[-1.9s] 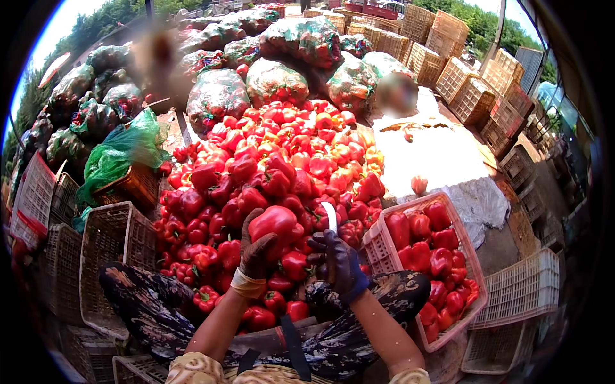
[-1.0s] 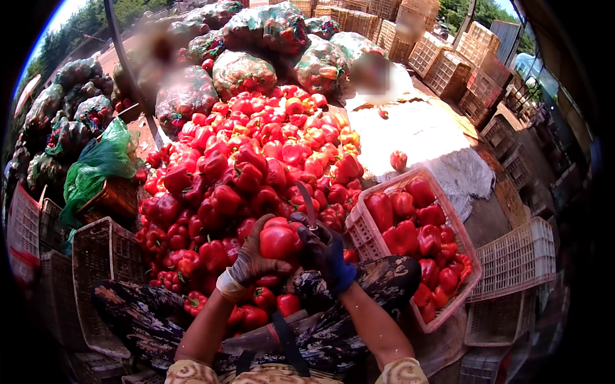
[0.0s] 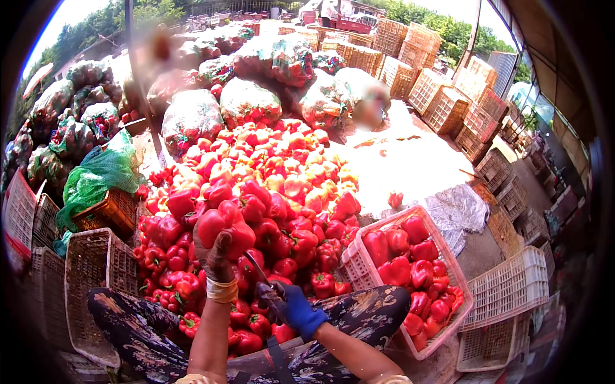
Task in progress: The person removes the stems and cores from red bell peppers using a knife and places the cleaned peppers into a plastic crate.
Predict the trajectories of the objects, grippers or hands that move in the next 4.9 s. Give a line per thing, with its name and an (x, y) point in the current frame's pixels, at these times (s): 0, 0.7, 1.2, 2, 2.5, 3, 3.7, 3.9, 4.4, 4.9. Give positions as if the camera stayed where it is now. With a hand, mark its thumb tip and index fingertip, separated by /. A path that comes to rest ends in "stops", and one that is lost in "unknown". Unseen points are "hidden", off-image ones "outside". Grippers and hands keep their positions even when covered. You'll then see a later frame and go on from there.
curved knife: (260, 272) (285, 246) (284, 246) (301, 246) (301, 242) (293, 249) (314, 242) (319, 241) (331, 253) (420, 257)
red bell pepper: (225, 230) (259, 268) (261, 272) (259, 250) (250, 274) (264, 289) (268, 277) (265, 264) (276, 261) (380, 243)
left hand: (223, 235)/(212, 215) (260, 282)/(251, 257) (256, 282)/(255, 265) (252, 272)/(246, 250) (245, 266)/(238, 253) (260, 291)/(255, 271) (89, 254)/(69, 234) (147, 253)/(125, 229) (265, 270)/(265, 256) (235, 267)/(229, 243)
right hand: (261, 290)/(259, 290) (267, 285)/(274, 258) (264, 288)/(270, 263) (269, 271)/(279, 255) (273, 279)/(283, 247) (270, 278)/(275, 259) (282, 278)/(296, 256) (277, 267)/(294, 247) (284, 267)/(303, 249) (376, 253)/(383, 251)

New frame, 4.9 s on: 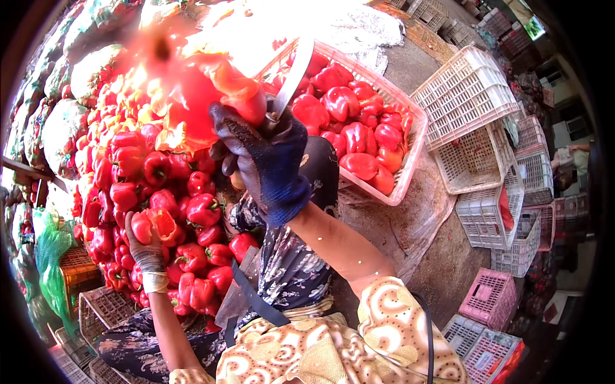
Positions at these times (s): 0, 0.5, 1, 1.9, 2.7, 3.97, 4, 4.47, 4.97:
curved knife: (291, 84) (381, 174) (386, 107) (416, 118) (413, 119) (222, 76) (209, 88) (190, 173) (184, 158)
red bell pepper: (211, 101) (164, 205) (317, 110) (414, 121) (401, 126) hidden hidden hidden hidden
red bell pepper with green stem: hidden hidden hidden hidden hidden (210, 204) (205, 201) (156, 188) (137, 198)
left hand: (151, 227)/(129, 211) (162, 211)/(149, 199) (316, 121)/(299, 90) (225, 142)/(220, 119) (171, 175)/(170, 161) (218, 213)/(204, 194) (219, 210)/(203, 193) (166, 192)/(145, 182) (139, 206)/(128, 193)
right hand: (212, 118)/(228, 107) (392, 181)/(390, 166) (351, 149)/(345, 108) (408, 130)/(416, 114) (404, 125)/(410, 116) (205, 120)/(205, 107) (192, 134)/(194, 120) (188, 203)/(190, 190) (182, 183)/(185, 171)

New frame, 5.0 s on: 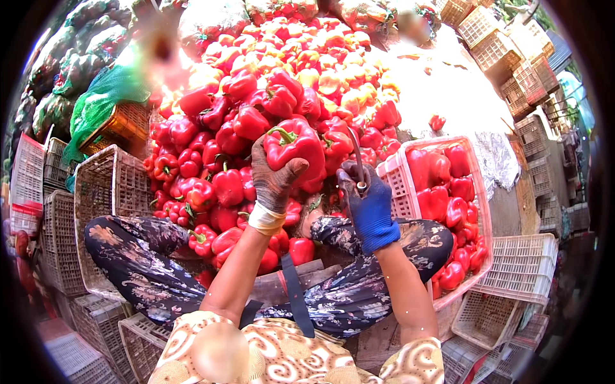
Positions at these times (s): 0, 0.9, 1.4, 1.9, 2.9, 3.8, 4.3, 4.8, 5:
curved knife: (357, 160) (316, 189) (344, 163) (344, 159) (334, 166) (351, 167) (336, 168) (346, 175) (453, 162)
red bell pepper with green stem: (294, 151) (267, 122) (311, 182) (306, 190) (301, 174) (311, 188) (311, 189) (325, 197) (421, 154)
left hand: (305, 165)/(277, 133) (252, 120)/(258, 111) (315, 192)/(303, 161) (272, 172)/(281, 148) (312, 188)/(303, 160) (94, 189)/(76, 162) (297, 190)/(311, 154) (257, 118)/(256, 120) (257, 134)/(254, 137)
right hand: (339, 177)/(346, 168) (309, 211)/(312, 187) (317, 205)/(318, 171) (334, 198)/(326, 196) (315, 205)/(312, 186) (322, 203)/(321, 197) (312, 202)/(311, 198) (333, 200)/(340, 193) (425, 167)/(427, 158)

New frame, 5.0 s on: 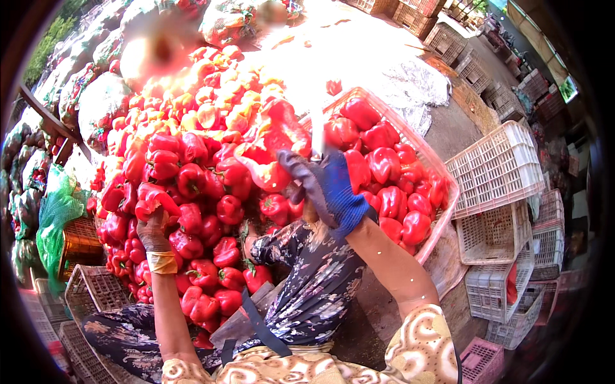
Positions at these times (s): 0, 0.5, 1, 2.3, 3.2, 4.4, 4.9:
curved knife: (317, 130) (325, 137) (338, 121) (314, 138) (325, 142) (232, 191) (216, 181)
red bell pepper with green stem: (274, 146) (336, 128) (334, 129) (330, 129) (336, 128) stops
orange-red bell pepper: hidden hidden hidden hidden (242, 174) (179, 186) (185, 200)
left hand: (154, 206)/(155, 209) (179, 225)/(178, 223) (227, 189)/(229, 184) (230, 243)/(229, 235) (247, 178)/(233, 165) (204, 191)/(175, 172) (184, 197)/(191, 183)
right hand: (282, 157)/(288, 143) (331, 150)/(327, 131) (337, 137)/(332, 115) (319, 149)/(312, 135) (324, 153)/(320, 137) (226, 213)/(231, 208) (209, 209)/(205, 174)

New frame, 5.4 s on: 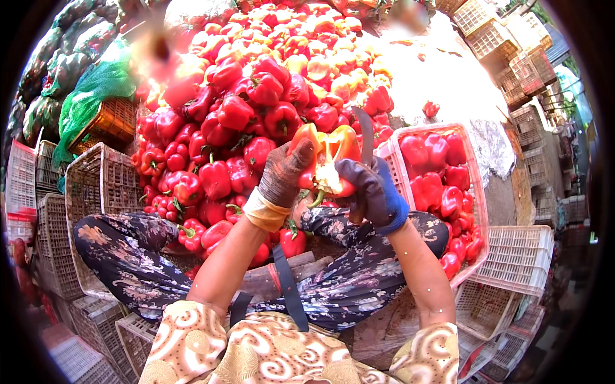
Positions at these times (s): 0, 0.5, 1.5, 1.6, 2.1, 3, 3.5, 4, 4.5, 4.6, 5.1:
curved knife: (367, 141) (372, 142) (391, 154) (398, 152) (479, 177) (412, 106) (359, 135) (320, 131) (338, 130) (321, 146) (300, 182)
orange-red bell pepper: (327, 160) (328, 139) (344, 160) (349, 155) (471, 164) (449, 182) stops
red bell pepper: (234, 112) (234, 112) (234, 112) (234, 112) (234, 112) (234, 112) (238, 103) (275, 130) (281, 138) (282, 136) (255, 113)
left hand: (308, 141)/(322, 149) (316, 154)/(322, 156) (342, 201)/(339, 172) (329, 189)/(316, 184) (295, 188)/(290, 184) (103, 164)/(85, 141) (259, 106)/(223, 96) (293, 158)/(257, 99) (303, 177)/(259, 100) (304, 174)/(261, 97) (261, 116)/(227, 92)
right hand: (339, 165)/(335, 163) (336, 161)/(350, 134) (358, 167)/(356, 164) (365, 163)/(367, 158) (465, 181)/(482, 166) (379, 123)/(374, 106) (336, 154)/(334, 132) (312, 153)/(314, 139) (324, 149)/(329, 139) (313, 163)/(317, 151) (299, 192)/(303, 188)

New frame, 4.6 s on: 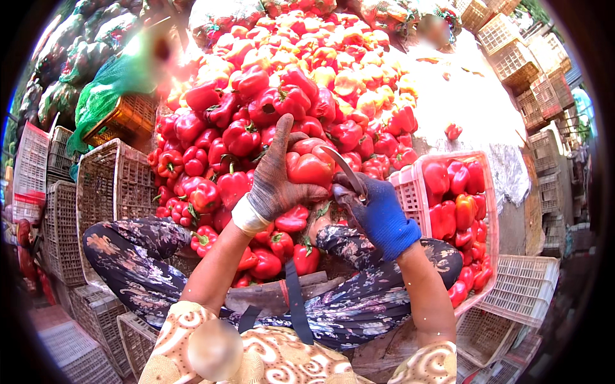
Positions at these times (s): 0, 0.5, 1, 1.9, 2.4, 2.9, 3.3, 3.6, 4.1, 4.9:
curved knife: (347, 172) (321, 205) (364, 164) (385, 166) (406, 161) (378, 173) (350, 166) (376, 158) (422, 168) (524, 253)
red bell pepper: (310, 163) (284, 137) (346, 166) (344, 194) (341, 171) (334, 182) (327, 174) (347, 179) (394, 201) (509, 227)
left hand: (327, 200)/(289, 116) (289, 139)/(254, 105) (336, 186)/(322, 130) (298, 146)/(328, 159) (331, 190)/(344, 172) (337, 191)/(333, 159) (314, 186)/(315, 172) (320, 192)/(320, 185) (349, 218)/(354, 207) (298, 190)/(293, 194)
right hand: (338, 189)/(342, 176) (320, 215)/(323, 211) (334, 196)/(345, 146) (349, 198)/(347, 179) (365, 195)/(366, 167) (344, 204)/(359, 155) (338, 195)/(356, 161) (351, 187)/(367, 154) (400, 191)/(391, 171) (493, 238)/(513, 228)

